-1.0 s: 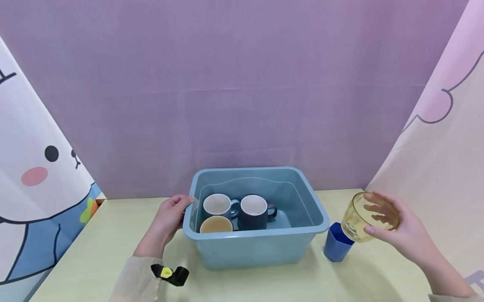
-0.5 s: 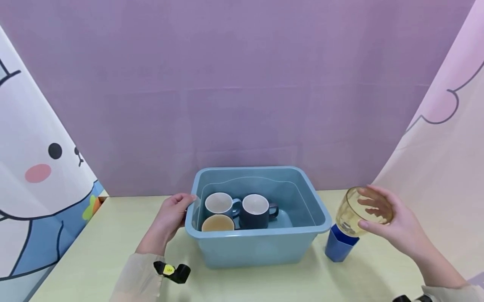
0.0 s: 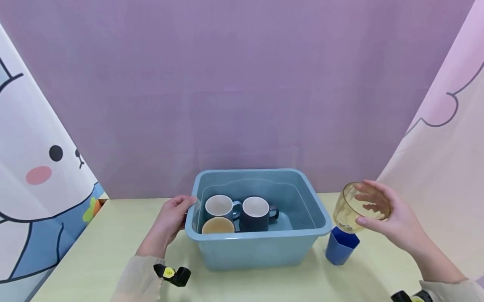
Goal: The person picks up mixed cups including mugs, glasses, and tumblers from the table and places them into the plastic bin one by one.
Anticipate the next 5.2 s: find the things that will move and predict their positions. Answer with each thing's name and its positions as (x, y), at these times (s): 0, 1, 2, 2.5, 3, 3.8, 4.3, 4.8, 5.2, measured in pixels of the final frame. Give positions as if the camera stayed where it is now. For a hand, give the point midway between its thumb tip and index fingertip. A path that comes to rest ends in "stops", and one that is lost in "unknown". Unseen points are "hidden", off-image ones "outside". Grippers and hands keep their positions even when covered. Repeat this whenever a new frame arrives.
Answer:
amber transparent glass: (360, 207) (348, 194) (320, 197) (310, 201) (303, 203) (289, 206) (281, 208) (272, 208) (265, 210)
right hand: (359, 200) (345, 188) (317, 192) (308, 195) (300, 197) (285, 200) (276, 203) (268, 203) (261, 205)

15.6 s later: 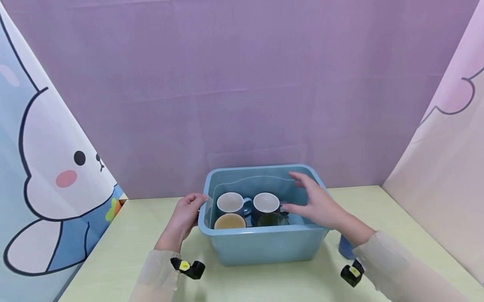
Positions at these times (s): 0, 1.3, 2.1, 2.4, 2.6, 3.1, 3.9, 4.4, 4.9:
right hand: (285, 189) (303, 192) (315, 193) (320, 193) (323, 194) (331, 198) (343, 203) (348, 206) (352, 210)

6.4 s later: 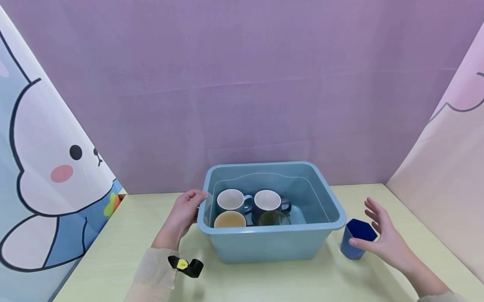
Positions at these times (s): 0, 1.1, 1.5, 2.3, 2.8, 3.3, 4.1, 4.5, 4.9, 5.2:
right hand: (360, 218) (358, 221) (357, 222) (357, 225) (355, 229) (354, 229) (353, 229) (355, 226) (359, 224) (359, 222)

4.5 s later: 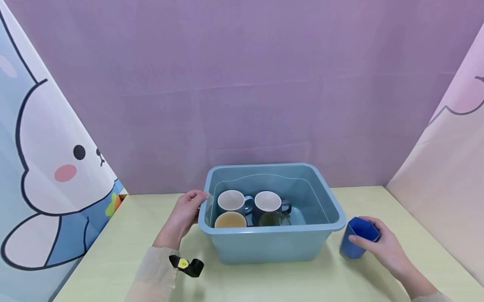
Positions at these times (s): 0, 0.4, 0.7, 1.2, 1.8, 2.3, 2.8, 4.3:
blue hexagonal plastic cup: (358, 237) (362, 235) (362, 232) (362, 230) (364, 227) (366, 224) (369, 221) (368, 208)
right hand: (355, 227) (359, 225) (359, 223) (359, 220) (362, 215) (363, 213) (366, 210) (364, 197)

